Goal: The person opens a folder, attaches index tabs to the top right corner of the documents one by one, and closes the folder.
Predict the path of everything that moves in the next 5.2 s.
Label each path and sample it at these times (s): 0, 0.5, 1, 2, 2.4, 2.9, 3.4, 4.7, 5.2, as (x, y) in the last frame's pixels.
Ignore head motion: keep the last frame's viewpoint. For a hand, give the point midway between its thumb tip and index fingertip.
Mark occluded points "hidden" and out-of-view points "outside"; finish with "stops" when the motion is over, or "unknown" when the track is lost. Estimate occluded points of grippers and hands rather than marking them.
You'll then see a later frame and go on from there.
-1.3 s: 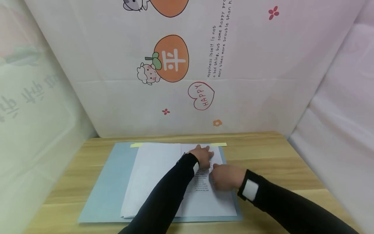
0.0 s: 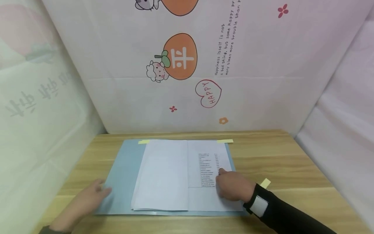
light blue folder: (171, 178) (170, 177) (169, 175) (171, 174) (171, 172) (170, 174) (172, 174) (193, 175) (206, 168)
stack of white printed pages: (164, 175) (164, 175) (163, 171) (164, 171) (166, 168) (199, 166) (218, 176) (251, 197) (251, 197)
left hand: (112, 182) (103, 183) (102, 183) (105, 182) (107, 180) (108, 179) (109, 177) (163, 165) (190, 176)
right hand: (224, 188) (198, 198) (175, 205) (170, 200) (176, 200) (206, 195) (241, 180) (238, 191) (244, 184)

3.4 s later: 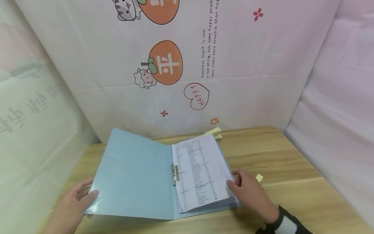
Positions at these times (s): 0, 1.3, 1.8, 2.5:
light blue folder: (165, 177) (184, 176) (198, 169) (201, 177)
stack of white printed pages: (203, 172) (220, 184) (220, 184) hidden
left hand: (102, 185) (152, 167) (182, 177) (189, 188)
right hand: (232, 177) (231, 189) (236, 181) (223, 185)

